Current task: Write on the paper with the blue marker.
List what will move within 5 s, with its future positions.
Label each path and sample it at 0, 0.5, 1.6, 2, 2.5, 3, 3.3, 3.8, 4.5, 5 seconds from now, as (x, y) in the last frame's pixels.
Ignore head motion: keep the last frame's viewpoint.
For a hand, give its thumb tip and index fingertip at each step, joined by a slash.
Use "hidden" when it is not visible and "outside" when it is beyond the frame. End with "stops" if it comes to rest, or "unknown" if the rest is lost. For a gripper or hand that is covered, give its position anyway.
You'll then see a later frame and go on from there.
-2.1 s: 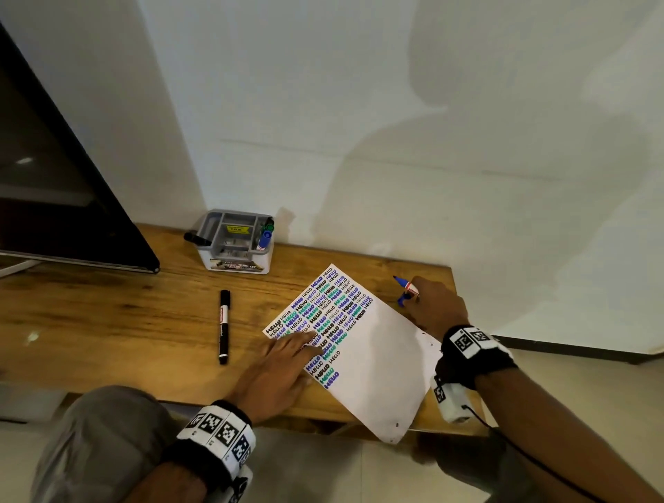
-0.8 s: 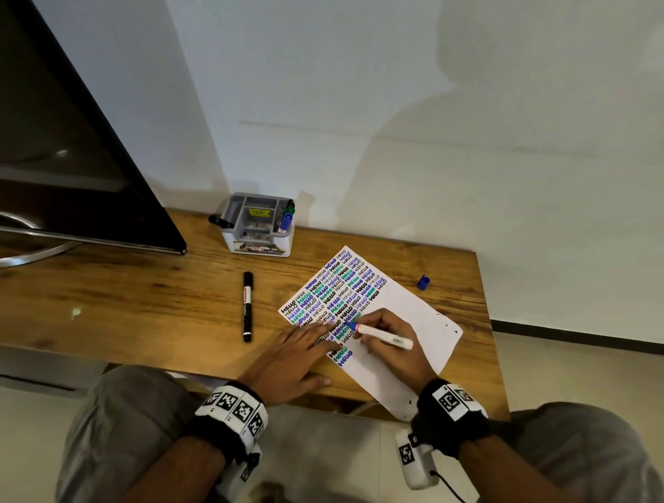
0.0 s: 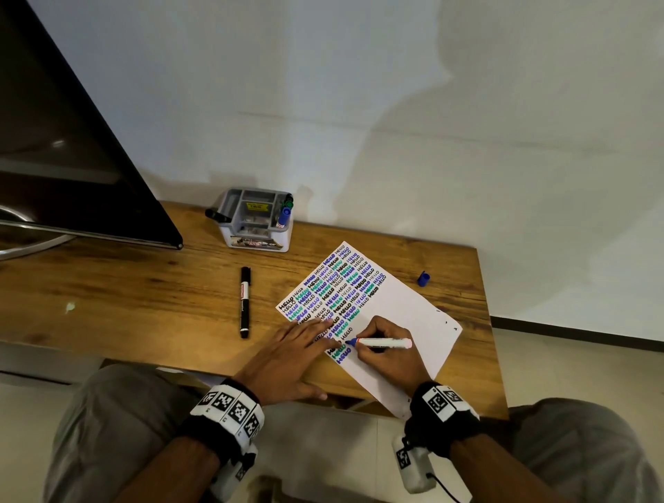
white-barrelled blue marker: (380, 342) (381, 343) (383, 339) (384, 339) (386, 338) (386, 337) (386, 337) (449, 286) (435, 279) (360, 333)
blue marker cap: (423, 279) (423, 279) (423, 279) (423, 279) (423, 279) (423, 279) (423, 279) (423, 278) (422, 276) (331, 328)
left hand: (329, 395)/(340, 339) (329, 395)/(341, 340) (328, 394)/(340, 341) (328, 395)/(341, 341) (329, 395)/(341, 341) (328, 394)/(340, 341) (329, 395)/(340, 341) (329, 371)/(342, 340) (319, 343)/(333, 322) (329, 344)/(329, 322)
right hand: (355, 345)/(360, 339) (357, 345)/(363, 343) (360, 341)/(365, 338) (360, 340)/(367, 337) (362, 339)/(369, 337) (364, 338)/(371, 335) (364, 338)/(370, 334) (426, 274)/(423, 267) (421, 282)/(423, 269) (332, 331)/(339, 311)

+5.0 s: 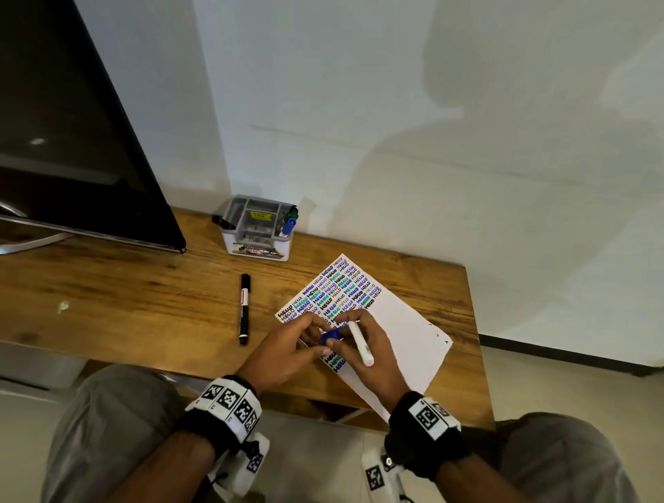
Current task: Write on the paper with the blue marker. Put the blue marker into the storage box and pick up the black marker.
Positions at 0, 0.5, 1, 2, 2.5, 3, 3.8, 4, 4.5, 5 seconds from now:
white-barrelled blue marker: (359, 341) (354, 338) (369, 318) (335, 333) (331, 335) (327, 267) (225, 205) (224, 215) stops
blue marker cap: (331, 336) (321, 336) (318, 326) (312, 326) (309, 324) (336, 257) (227, 198) (221, 211) stops
black marker: (245, 309) (245, 309) (245, 309) (245, 309) (245, 309) (245, 309) (245, 309) (244, 306) (254, 299) (328, 324)
black marker cap: (246, 280) (246, 280) (246, 280) (246, 280) (246, 280) (246, 280) (246, 280) (246, 279) (259, 281) (341, 304)
left hand: (329, 351)/(330, 329) (320, 345)/(323, 331) (316, 333)/(316, 319) (311, 334)/(310, 321) (307, 332)/(309, 319) (264, 289)/(267, 278) (245, 296)/(243, 289) (245, 300)/(237, 289) (255, 311)/(242, 305) (321, 352)/(310, 342)
right hand: (332, 339)/(340, 319) (335, 332)/(339, 316) (357, 317)/(357, 314) (341, 331)/(338, 337) (339, 326)/(327, 336) (316, 285)/(315, 275) (233, 209)/(222, 204) (238, 208)/(228, 199) (290, 315)/(280, 320) (330, 315)/(325, 305)

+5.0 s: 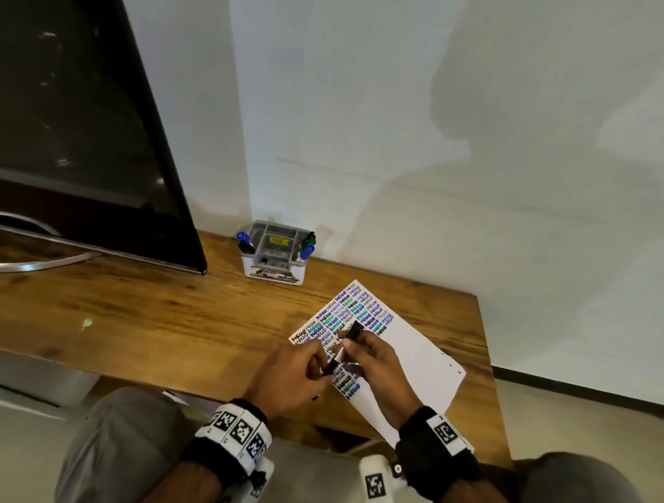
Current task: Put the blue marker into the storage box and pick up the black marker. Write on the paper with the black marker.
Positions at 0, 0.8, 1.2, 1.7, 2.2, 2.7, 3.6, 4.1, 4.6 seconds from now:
black marker: (342, 349) (349, 366) (382, 353) (412, 321) (427, 302) (453, 305) (396, 377) (395, 382) (392, 383)
black marker cap: (355, 330) (330, 359) (334, 352) (388, 328) (418, 316) stops
left hand: (336, 378)/(324, 368) (336, 366)/(338, 359) (327, 357)/(328, 351) (339, 368)/(343, 353) (333, 387)/(342, 363) (335, 385)/(345, 361) (344, 438)/(348, 382) (334, 436)/(349, 381) (334, 436)/(350, 382)
right hand: (345, 341)/(340, 330) (343, 368)/(340, 347) (366, 354)/(363, 355) (393, 333)/(397, 330) (419, 317)/(427, 315) (454, 296)/(446, 294) (377, 375)/(377, 367) (371, 381)/(377, 377) (370, 382)/(375, 375)

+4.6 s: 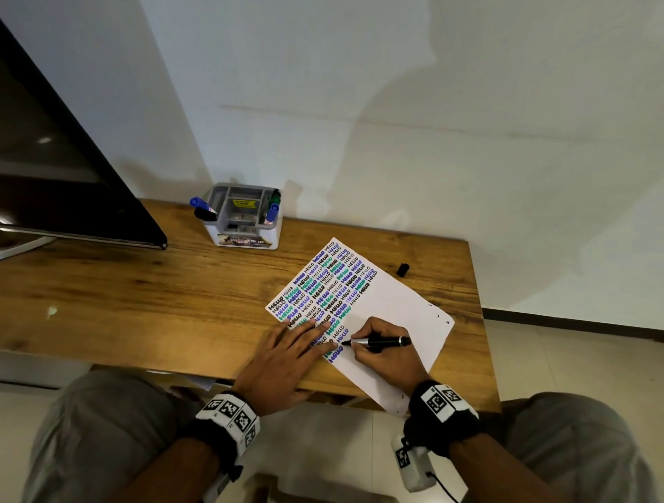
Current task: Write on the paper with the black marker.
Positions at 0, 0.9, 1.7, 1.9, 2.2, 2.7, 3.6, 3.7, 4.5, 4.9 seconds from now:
black marker: (377, 341) (380, 339) (380, 338) (380, 338) (382, 336) (383, 336) (443, 293) (436, 279) (361, 329) (377, 303)
black marker cap: (403, 270) (403, 270) (403, 270) (403, 270) (403, 270) (403, 270) (403, 270) (403, 270) (318, 331) (305, 317)
left hand: (318, 398)/(332, 344) (319, 397)/(333, 344) (318, 396)/(333, 344) (317, 397)/(333, 344) (319, 395)/(332, 345) (319, 395)/(332, 345) (317, 396)/(334, 344) (318, 397)/(335, 345) (321, 340)/(319, 320) (306, 327)/(306, 310)
right hand: (352, 342)/(358, 336) (355, 341)/(360, 335) (357, 339)/(361, 334) (357, 339)/(361, 334) (358, 337)/(364, 334) (360, 337)/(365, 332) (422, 276)/(419, 269) (415, 272)/(420, 255) (331, 329)/(337, 310) (359, 292)/(343, 286)

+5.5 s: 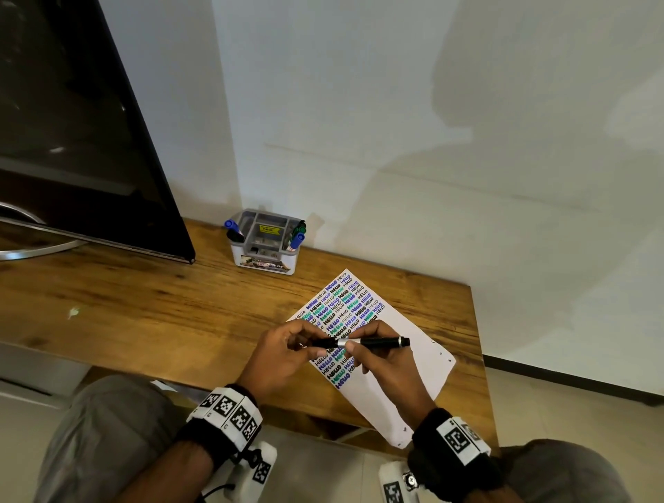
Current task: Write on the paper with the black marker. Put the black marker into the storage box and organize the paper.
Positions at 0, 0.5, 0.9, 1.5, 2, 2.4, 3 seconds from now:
black marker: (365, 342) (355, 350) (342, 354) (321, 337) (300, 231) (243, 213) (234, 231)
black marker cap: (326, 342) (317, 344) (313, 348) (302, 329) (285, 238) (240, 224) hidden
left hand: (324, 353)/(324, 338) (317, 349)/(319, 339) (313, 352)/(313, 345) (308, 338)/(306, 324) (287, 345)/(281, 306) (287, 345)/(279, 304) (289, 347)/(283, 313)
right hand: (351, 343)/(354, 338) (356, 352)/(349, 340) (338, 356)/(334, 344) (324, 344)/(324, 342) (302, 234)/(296, 235) (248, 209)/(247, 212) (312, 266)/(305, 257)

